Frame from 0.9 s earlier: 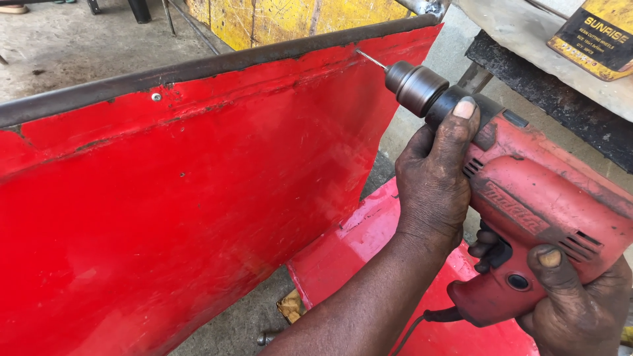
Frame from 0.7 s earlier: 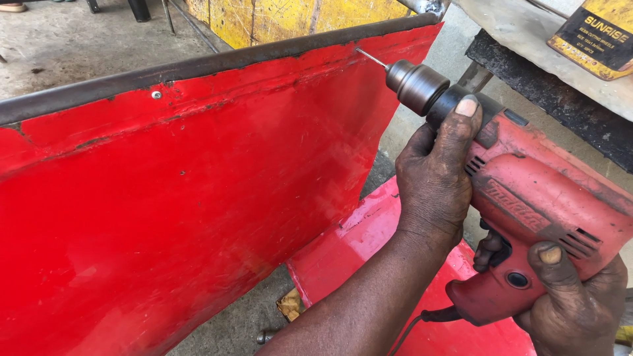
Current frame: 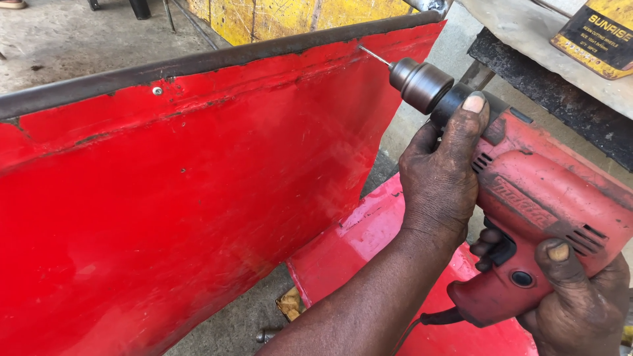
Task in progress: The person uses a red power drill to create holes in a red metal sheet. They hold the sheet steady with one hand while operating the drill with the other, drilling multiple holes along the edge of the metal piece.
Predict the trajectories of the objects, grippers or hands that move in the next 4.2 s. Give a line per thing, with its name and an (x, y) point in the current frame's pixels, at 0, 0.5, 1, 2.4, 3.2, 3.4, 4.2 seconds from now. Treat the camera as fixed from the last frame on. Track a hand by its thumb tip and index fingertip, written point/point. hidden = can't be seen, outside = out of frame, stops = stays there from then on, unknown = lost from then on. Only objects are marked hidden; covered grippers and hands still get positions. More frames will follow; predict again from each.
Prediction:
red power drill: (534, 188) (484, 269) (378, 351) outside outside outside outside
left hand: (473, 103)/(478, 108) (482, 210)/(475, 197) outside/(387, 323) outside/(369, 329) outside/(367, 326) outside/(367, 328) outside/(345, 324)

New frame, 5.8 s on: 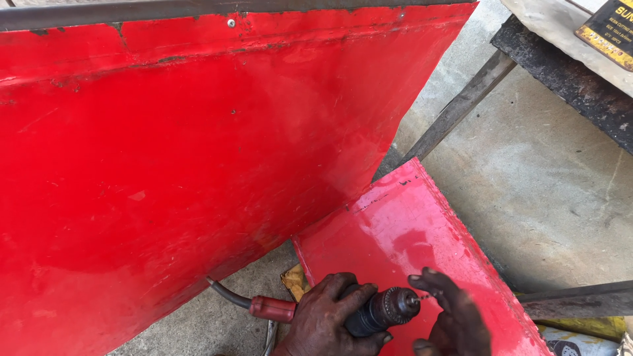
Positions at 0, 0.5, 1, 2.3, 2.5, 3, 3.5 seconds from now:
red power drill: (358, 316) (462, 250) (603, 190) (525, 187) (525, 184) (504, 193) (391, 279)
left hand: (386, 342)/(377, 286) (458, 204)/(448, 189) (419, 36)/(380, 26) (368, 13)/(364, 23) (373, 11)/(365, 21) (390, 21)/(372, 26) (382, 237)/(398, 244)

